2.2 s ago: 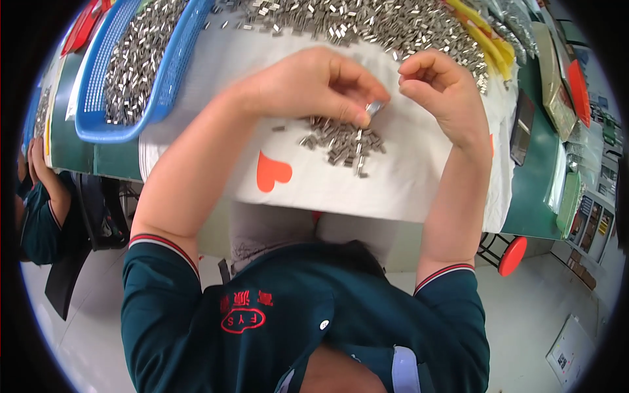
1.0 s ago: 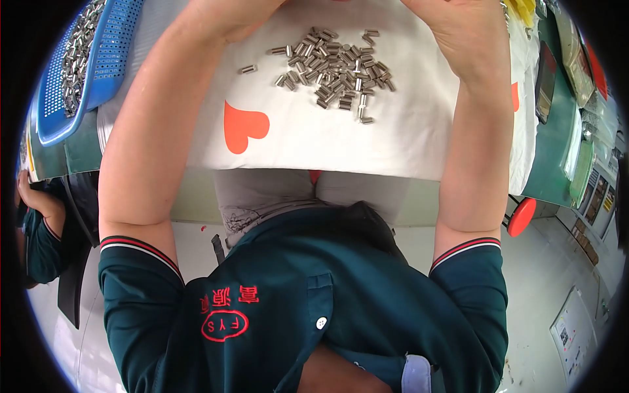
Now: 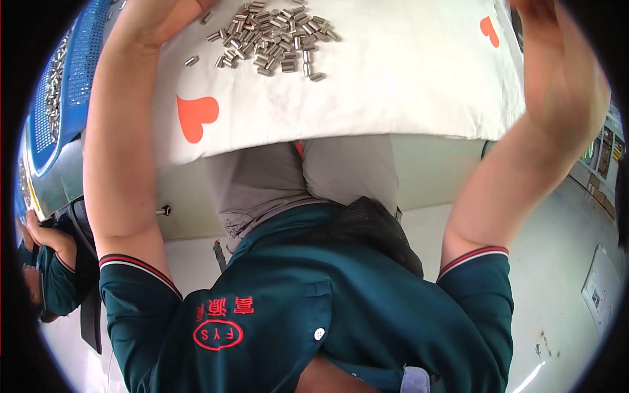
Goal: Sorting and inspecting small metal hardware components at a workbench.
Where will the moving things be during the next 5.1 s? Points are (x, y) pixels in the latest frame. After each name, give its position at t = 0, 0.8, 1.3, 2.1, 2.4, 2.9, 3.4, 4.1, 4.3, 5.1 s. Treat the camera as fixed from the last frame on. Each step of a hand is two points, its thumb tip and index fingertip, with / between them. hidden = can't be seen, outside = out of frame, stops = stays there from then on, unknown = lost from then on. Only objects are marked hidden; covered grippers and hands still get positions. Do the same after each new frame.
left hand: outside outside outside outside outside outside outside outside (284, 8)/outside outside

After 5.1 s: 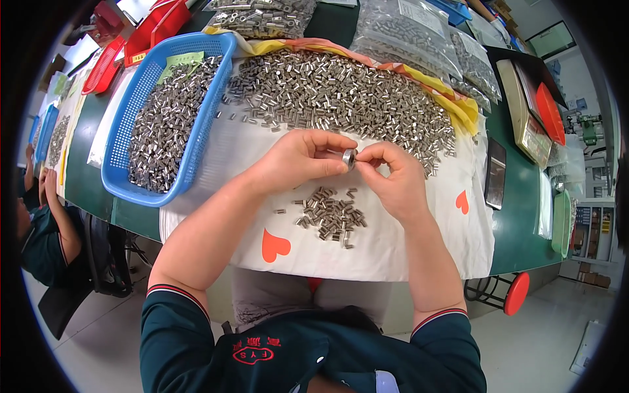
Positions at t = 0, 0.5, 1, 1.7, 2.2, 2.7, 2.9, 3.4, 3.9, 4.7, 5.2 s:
round steel ring gauge: (350, 157) (349, 158) (354, 177) (355, 194) (347, 161) (346, 155) (347, 155) (355, 191) (353, 182) (347, 155) (351, 189)
left hand: (342, 168)/(353, 146) (342, 169)/(351, 148) (344, 185)/(357, 161) (345, 206)/(361, 184) (340, 175)/(354, 149) (340, 164)/(348, 144) (341, 167)/(348, 147) (348, 200)/(359, 178) (346, 195)/(357, 175) (341, 167)/(347, 148) (346, 201)/(356, 181)
right hand: (362, 165)/(362, 158) (358, 167)/(362, 162) (367, 162)/(370, 149) (370, 142)/(368, 138) (372, 151)/(370, 146) (358, 164)/(358, 157) (358, 163)/(359, 158) (374, 147)/(375, 140) (368, 149)/(366, 145) (358, 163)/(358, 157) (367, 163)/(368, 158)

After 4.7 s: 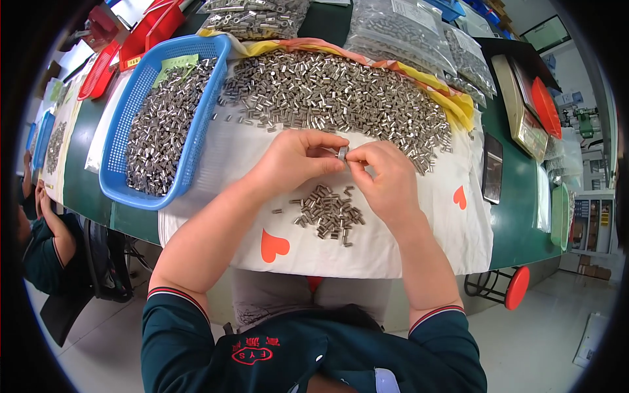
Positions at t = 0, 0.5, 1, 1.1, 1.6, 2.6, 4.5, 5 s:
round steel ring gauge: (343, 153) (348, 188) (345, 166) (339, 150) (343, 151) (353, 197) (353, 159) (336, 136)
small metal sleeve: hidden hidden hidden (361, 138) (348, 153) hidden hidden hidden
left hand: (337, 166)/(343, 147) (343, 200)/(353, 180) (342, 177)/(349, 160) (338, 163)/(344, 146) (338, 162)/(343, 143) (343, 209)/(354, 188) (342, 174)/(350, 152) (334, 146)/(336, 127)
right hand: (354, 161)/(354, 155) (363, 161)/(364, 156) (365, 142)/(366, 142) (366, 147)/(365, 145) (355, 160)/(355, 153) (359, 132)/(361, 132) (366, 150)/(368, 149) (350, 163)/(351, 156)

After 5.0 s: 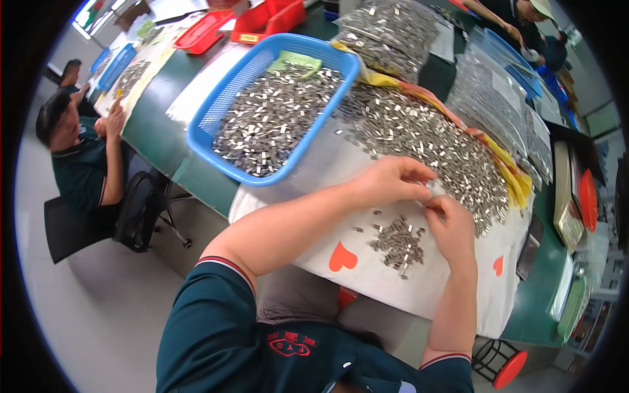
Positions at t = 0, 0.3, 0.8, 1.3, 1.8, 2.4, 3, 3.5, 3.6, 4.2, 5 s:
round steel ring gauge: (430, 186) (444, 193) (446, 195) (451, 204) (450, 199) (449, 209) (438, 234) (427, 256) (426, 248) (432, 202) (430, 210)
left hand: (427, 194)/(431, 178) (440, 203)/(444, 186) (440, 208)/(447, 191) (440, 216)/(449, 198) (441, 210)/(448, 192) (440, 219)/(449, 206) (433, 256)/(448, 243) (416, 261)/(431, 249) (418, 256)/(432, 244) (427, 207)/(435, 192) (425, 220)/(433, 203)
right hand: (432, 212)/(434, 207) (446, 218)/(447, 215) (448, 228)/(447, 225) (451, 210)/(454, 208) (452, 208)/(452, 205) (451, 218)/(455, 212) (472, 208)/(471, 203) (459, 200)/(461, 197) (457, 201)/(458, 198) (440, 212)/(442, 206) (443, 212)/(444, 208)

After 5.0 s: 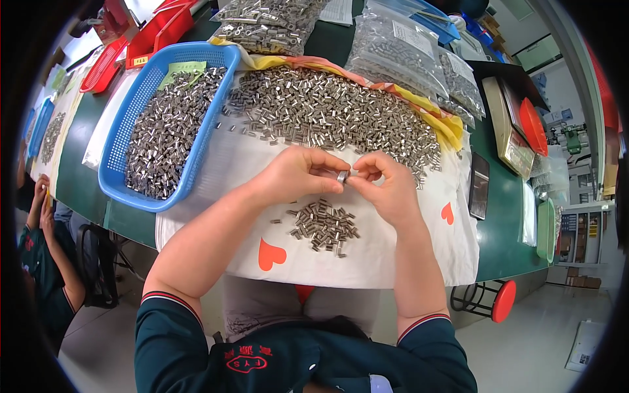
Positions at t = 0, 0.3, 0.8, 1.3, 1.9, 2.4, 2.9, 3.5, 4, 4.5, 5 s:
round steel ring gauge: (343, 177) (350, 210) (342, 167) (344, 169) (348, 207) (341, 172) (341, 170) (347, 200) (343, 186) (342, 170) (340, 171)
left hand: (339, 190)/(345, 169) (342, 222)/(353, 204) (338, 174)/(343, 157) (338, 177)/(343, 161) (343, 219)/(352, 199) (339, 180)/(346, 163) (338, 181)/(344, 160) (341, 211)/(350, 190) (340, 203)/(350, 182) (337, 181)/(344, 162) (337, 182)/(341, 162)
right hand: (357, 175)/(357, 171) (365, 155)/(366, 151) (355, 175)/(353, 168) (352, 177)/(353, 170) (377, 161)/(378, 157) (364, 166)/(364, 162) (352, 179)/(352, 173) (380, 166)/(381, 160) (379, 169)/(381, 168) (352, 178)/(352, 173) (353, 180)/(355, 175)

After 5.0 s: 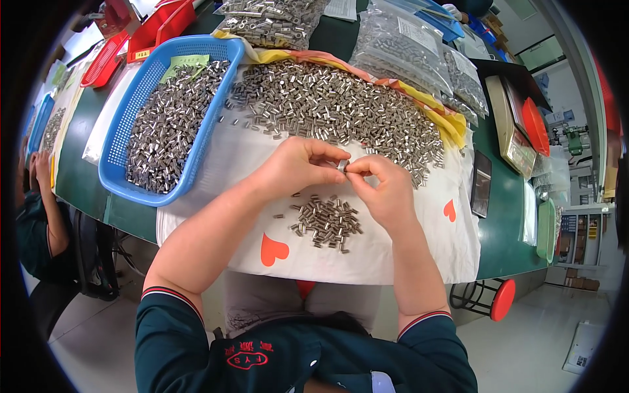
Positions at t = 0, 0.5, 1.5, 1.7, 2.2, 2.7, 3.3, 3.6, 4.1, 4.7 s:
round steel ring gauge: (342, 166) (350, 195) (345, 166) (343, 166) (350, 197) (345, 168) (361, 158) (361, 156) (361, 154) (343, 180)
left hand: (339, 177)/(343, 157) (344, 206)/(353, 186) (341, 175)/(346, 157) (341, 178)/(344, 159) (343, 206)/(353, 185) (343, 179)/(349, 160) (356, 176)/(360, 155) (354, 173)/(357, 151) (354, 173)/(359, 153) (341, 196)/(350, 175)
right hand: (355, 175)/(356, 170) (376, 162)/(377, 158) (355, 174)/(356, 169) (353, 174)/(354, 169) (375, 160)/(375, 153) (364, 163)/(365, 158) (366, 168)/(367, 165) (367, 167)/(367, 163) (369, 167)/(368, 162) (383, 147)/(381, 146)

